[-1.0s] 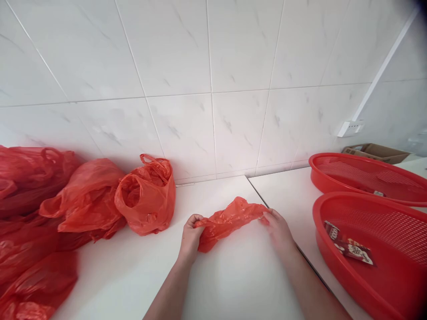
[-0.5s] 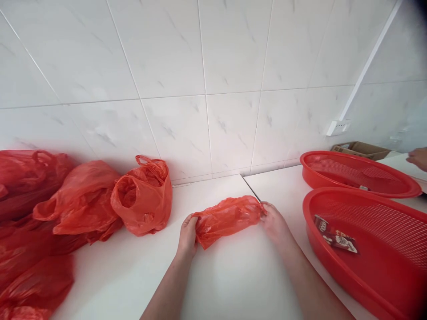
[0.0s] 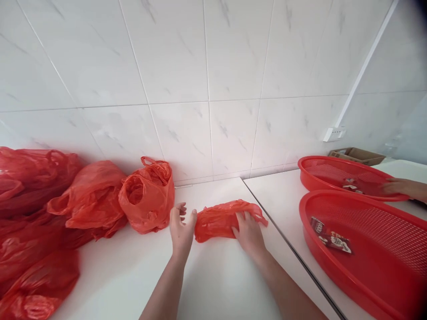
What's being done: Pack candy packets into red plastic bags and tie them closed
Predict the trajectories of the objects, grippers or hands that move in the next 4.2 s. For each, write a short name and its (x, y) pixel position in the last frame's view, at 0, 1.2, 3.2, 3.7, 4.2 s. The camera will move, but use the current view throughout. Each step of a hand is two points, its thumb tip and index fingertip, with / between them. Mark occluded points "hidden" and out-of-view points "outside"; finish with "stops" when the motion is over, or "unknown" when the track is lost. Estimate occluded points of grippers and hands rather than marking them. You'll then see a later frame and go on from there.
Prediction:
red plastic bag: (225, 220) (227, 249) hidden hidden (226, 250)
bunch of candy packets: (330, 237) (330, 237) hidden (329, 219) hidden
left hand: (200, 213)/(195, 207) (223, 265)/(235, 253) unknown
right hand: (236, 226)/(234, 217) (247, 254)/(245, 227) unknown

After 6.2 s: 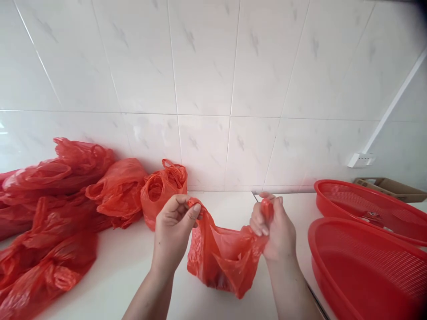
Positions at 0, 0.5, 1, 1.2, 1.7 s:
red plastic bag: (223, 256) (228, 246) (241, 256) (235, 263) (229, 254)
right hand: (278, 196)/(263, 199) (219, 224)/(212, 217) (233, 210)/(218, 216) (231, 210)/(216, 220) (229, 225)/(219, 209)

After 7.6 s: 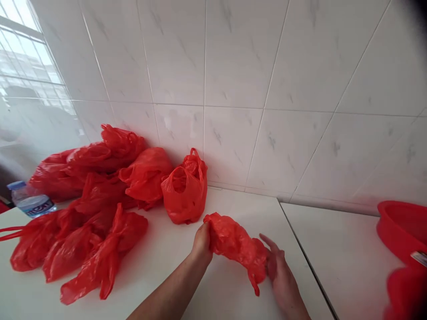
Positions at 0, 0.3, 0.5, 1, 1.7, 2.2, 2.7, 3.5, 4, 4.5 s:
red plastic bag: (235, 244) (251, 243) (251, 242) (259, 255) (259, 250) (262, 270) (250, 262) (264, 285) (260, 286) (251, 291)
left hand: (213, 218)/(222, 223) (229, 233)/(231, 226) (219, 225)/(218, 223) (238, 256)/(241, 237) (242, 248)/(242, 249) (234, 257)/(239, 235) (216, 252)/(213, 230) (223, 259)/(233, 242) (216, 270)/(218, 251) (223, 275)/(224, 273)
right hand: (277, 248)/(261, 237) (265, 256)/(269, 246) (283, 252)/(282, 252) (282, 252)/(273, 256) (267, 255)/(266, 254) (290, 253)/(287, 259) (295, 262)/(297, 262) (301, 276)/(301, 255) (265, 302)/(258, 263) (270, 309)/(261, 271)

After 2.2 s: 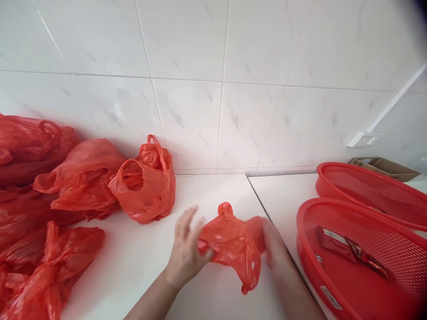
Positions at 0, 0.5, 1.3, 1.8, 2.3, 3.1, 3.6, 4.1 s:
red plastic bag: (234, 243) (223, 239) (234, 258) (234, 254) (225, 264) (230, 249) (231, 255) (225, 250)
left hand: (207, 240)/(208, 219) (187, 242)/(184, 220) (195, 246)/(205, 226) (182, 266)/(183, 245) (198, 260)/(199, 258) (198, 236)/(203, 226) (193, 229)/(190, 222) (191, 226)/(187, 222)
right hand: (255, 221)/(254, 225) (260, 226)/(262, 225) (263, 240)/(263, 222) (239, 266)/(231, 236) (242, 273)/(233, 242) (264, 219)/(252, 214) (236, 272)/(232, 266) (244, 237)/(245, 219)

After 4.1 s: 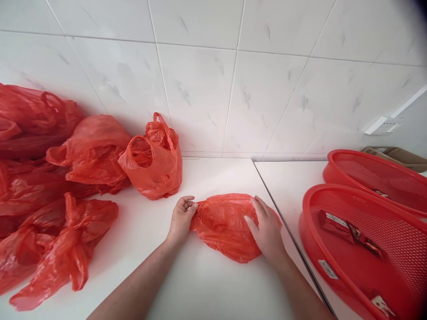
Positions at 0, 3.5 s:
red plastic bag: (230, 226) (238, 218)
bunch of dark red candy packets: (350, 231) (325, 201)
left hand: (198, 203)/(194, 200) (225, 244)/(233, 247)
right hand: (249, 216)/(250, 200) (322, 208)/(308, 191)

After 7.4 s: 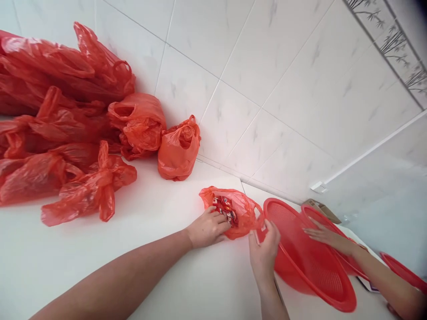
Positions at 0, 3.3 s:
red plastic bag: (230, 212) (231, 202)
bunch of dark red candy packets: (225, 208) (236, 211)
left hand: (230, 233)/(231, 227) (215, 171)/(211, 172)
right hand: (254, 228)/(266, 217) (265, 193)/(259, 195)

